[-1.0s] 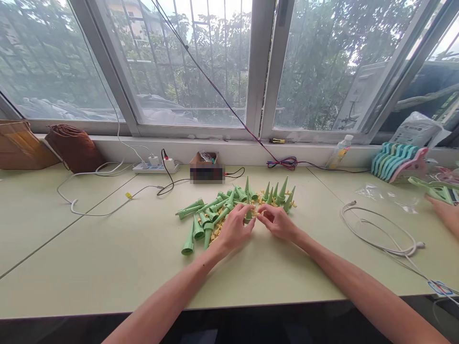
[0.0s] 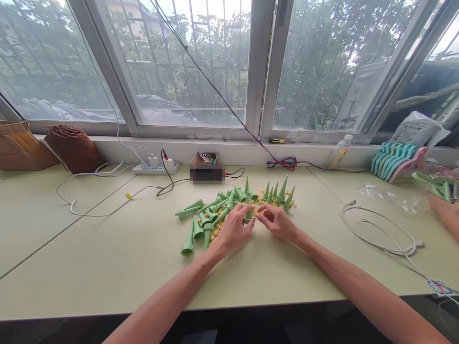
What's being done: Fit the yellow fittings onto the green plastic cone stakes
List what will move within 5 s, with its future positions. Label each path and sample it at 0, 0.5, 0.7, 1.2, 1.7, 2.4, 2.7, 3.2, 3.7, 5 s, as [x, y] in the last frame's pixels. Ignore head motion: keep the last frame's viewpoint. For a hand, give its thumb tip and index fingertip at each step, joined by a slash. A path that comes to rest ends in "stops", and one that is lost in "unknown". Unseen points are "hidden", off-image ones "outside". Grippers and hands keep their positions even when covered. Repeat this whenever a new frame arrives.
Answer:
green plastic cone stake: [249, 216] [249, 216] [249, 216] [249, 216] [253, 216] [260, 218] [270, 204] [273, 205] [273, 210] [273, 210]
left hand: [254, 219]/[256, 210] [254, 219]/[256, 210] [254, 218]/[256, 210] [255, 219]/[257, 210] [258, 225]/[261, 217] [261, 228]/[269, 224] [258, 223]/[262, 222] [258, 224]/[261, 226] [259, 225]/[260, 229] [258, 226]/[261, 230]
right hand: [257, 216]/[258, 215] [257, 215]/[258, 217] [258, 215]/[259, 218] [259, 214]/[260, 220] [262, 207]/[263, 215] [265, 206]/[271, 215] [278, 197]/[277, 202] [274, 197]/[278, 207] stops

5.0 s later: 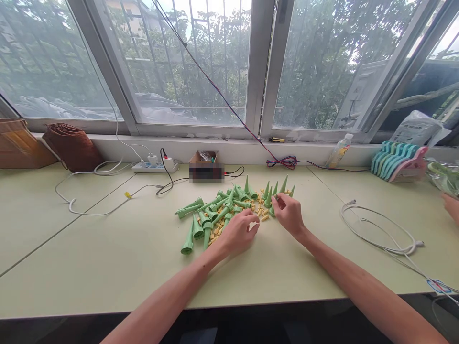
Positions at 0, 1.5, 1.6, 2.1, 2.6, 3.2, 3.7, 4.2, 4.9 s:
left hand: [258, 225]/[261, 229] [257, 226]/[260, 229] [257, 227]/[260, 229] [254, 220]/[260, 223] [251, 218]/[258, 219] [251, 221]/[260, 221] [259, 221]/[262, 220] [248, 199]/[250, 197] [258, 196]/[254, 196]
right hand: [273, 198]/[277, 207] [259, 211]/[268, 221] [259, 211]/[268, 221] [259, 212]/[259, 211] [258, 212]/[257, 212] [258, 214]/[257, 217] [259, 218]/[256, 219] [256, 218]/[253, 220] [253, 221]/[252, 223]

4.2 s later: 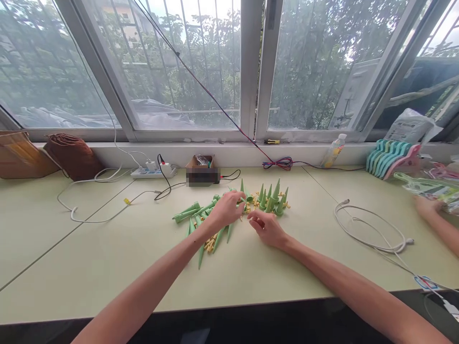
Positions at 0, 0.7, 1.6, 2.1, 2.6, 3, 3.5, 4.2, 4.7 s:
green plastic cone stake: [248, 199] hidden hidden [243, 206] [247, 203] [243, 202] [233, 199] stops
left hand: [244, 203]/[246, 200] [254, 199]/[250, 199] [251, 207]/[251, 210] [249, 204]/[251, 200] [246, 211]/[244, 202] [243, 209]/[240, 202] [240, 207]/[238, 201] [242, 209]/[237, 206] [241, 209]/[237, 205]
right hand: [252, 221]/[249, 223] [249, 224]/[248, 226] [248, 222]/[247, 225] [246, 224]/[245, 229] [246, 226]/[242, 230] [248, 223]/[244, 229] [247, 212]/[251, 217] [245, 215]/[250, 224] [248, 212]/[244, 215]

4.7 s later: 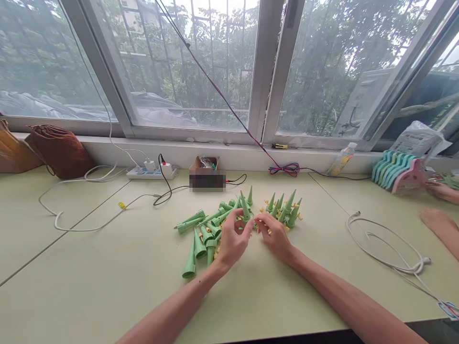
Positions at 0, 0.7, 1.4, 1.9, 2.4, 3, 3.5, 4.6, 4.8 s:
right hand: [260, 221]/[254, 225] [260, 221]/[260, 229] [255, 228]/[268, 242] [253, 223]/[250, 212] [251, 225]/[249, 215] [252, 225]/[248, 213] [252, 224]/[251, 213] stops

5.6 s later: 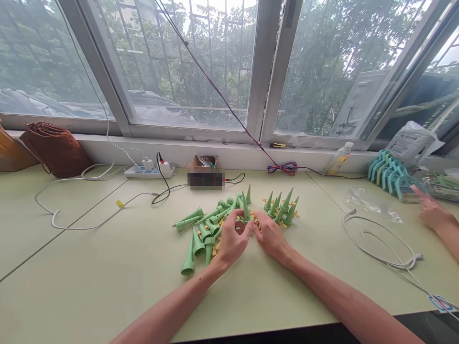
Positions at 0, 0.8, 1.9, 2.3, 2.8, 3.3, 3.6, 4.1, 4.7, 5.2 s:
right hand: [253, 223]/[249, 215] [262, 221]/[252, 215] [263, 221]/[252, 214] [263, 221]/[252, 216] [262, 218]/[256, 214] [262, 216]/[255, 213] [260, 217]/[253, 215] [256, 225]/[250, 217] [250, 232]/[246, 222] [248, 232]/[241, 227]

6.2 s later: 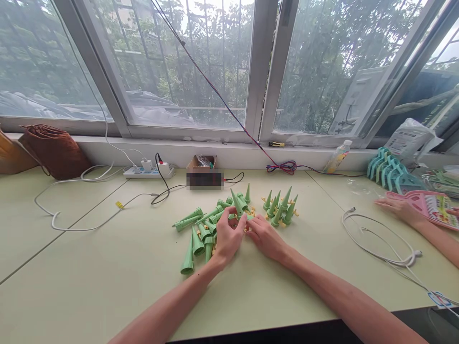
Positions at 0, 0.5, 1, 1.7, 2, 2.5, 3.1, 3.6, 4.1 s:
green plastic cone stake: [237, 204] [237, 204] [242, 207] [246, 212] stops
small yellow fitting: hidden [247, 222] [253, 214] [252, 219] stops
right hand: [247, 230]/[244, 232] [250, 225]/[244, 224] [259, 218]/[252, 214] [257, 220]/[251, 218] stops

